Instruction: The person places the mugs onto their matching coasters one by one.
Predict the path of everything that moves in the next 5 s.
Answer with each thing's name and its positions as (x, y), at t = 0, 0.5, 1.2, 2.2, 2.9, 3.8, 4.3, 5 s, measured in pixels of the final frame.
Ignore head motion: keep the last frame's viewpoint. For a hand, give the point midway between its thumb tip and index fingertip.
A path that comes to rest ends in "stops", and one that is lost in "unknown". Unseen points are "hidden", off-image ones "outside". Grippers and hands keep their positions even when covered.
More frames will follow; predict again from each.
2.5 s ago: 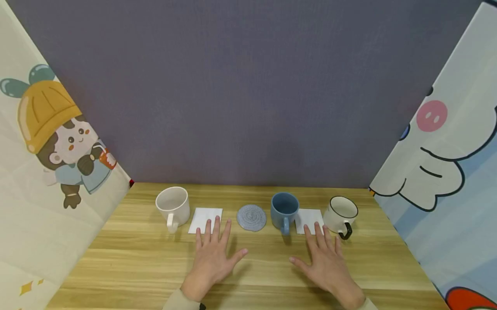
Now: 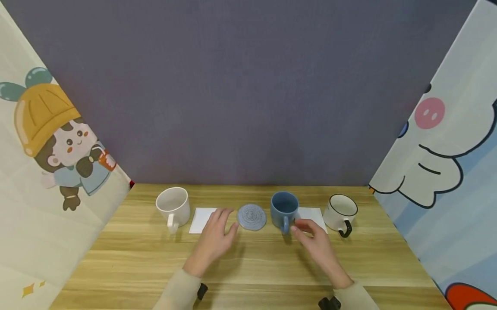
left hand: (237, 218) (238, 213) (238, 210) (241, 209) (244, 212) (245, 218) stops
right hand: (296, 227) (294, 226) (291, 226) (288, 224) stops

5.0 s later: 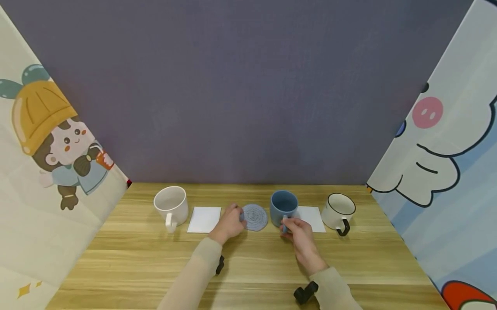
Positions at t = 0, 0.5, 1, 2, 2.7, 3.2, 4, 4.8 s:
blue mug: (283, 208) (284, 207) (282, 205) (276, 201) (270, 201) (268, 202) (264, 204) (262, 205)
right hand: (285, 223) (284, 221) (282, 219) (276, 215) (270, 214) (268, 216) (264, 218) (262, 220)

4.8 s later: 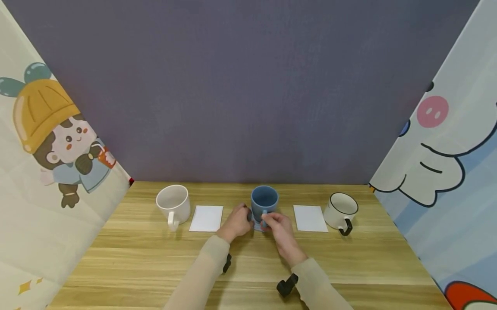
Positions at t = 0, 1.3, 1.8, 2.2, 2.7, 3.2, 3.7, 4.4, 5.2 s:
right hand: (264, 219) (280, 219) (293, 217) (304, 216) (321, 214) (342, 212) (355, 216) (353, 222) (348, 223)

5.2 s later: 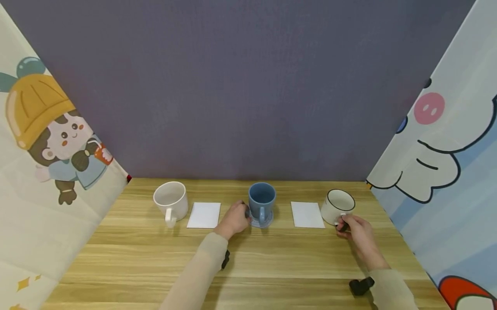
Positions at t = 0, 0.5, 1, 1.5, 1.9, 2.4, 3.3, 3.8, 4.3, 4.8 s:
left hand: (252, 218) (252, 219) (247, 219) (252, 225) (262, 227) (272, 214) (292, 201) (300, 201) (304, 205) (305, 212)

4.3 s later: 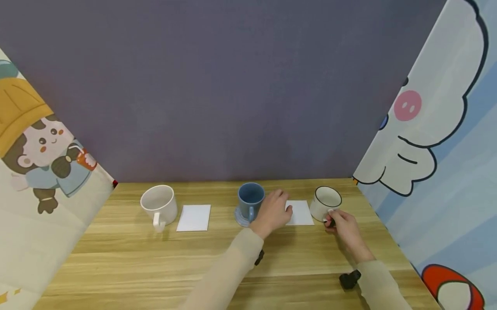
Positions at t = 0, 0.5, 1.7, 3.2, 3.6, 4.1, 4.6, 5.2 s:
white mug with black rim and handle: (325, 204) (326, 204) (325, 204) (324, 201) (321, 199) (316, 199) (312, 199) (307, 201)
left hand: (293, 203) (294, 210) (286, 220) stops
right hand: (333, 216) (333, 216) (333, 216) (333, 212) (330, 212) (324, 212) (320, 212) (314, 213)

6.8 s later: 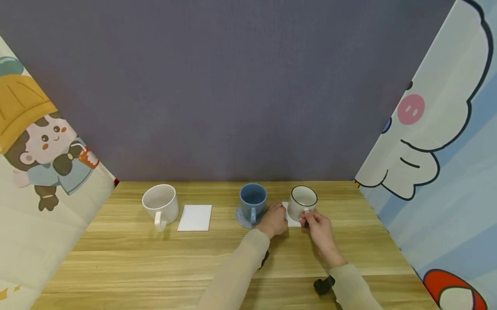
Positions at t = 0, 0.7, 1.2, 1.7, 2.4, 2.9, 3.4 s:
left hand: (287, 222) (289, 222) (287, 221) (289, 224) (290, 220) (282, 224) (266, 222)

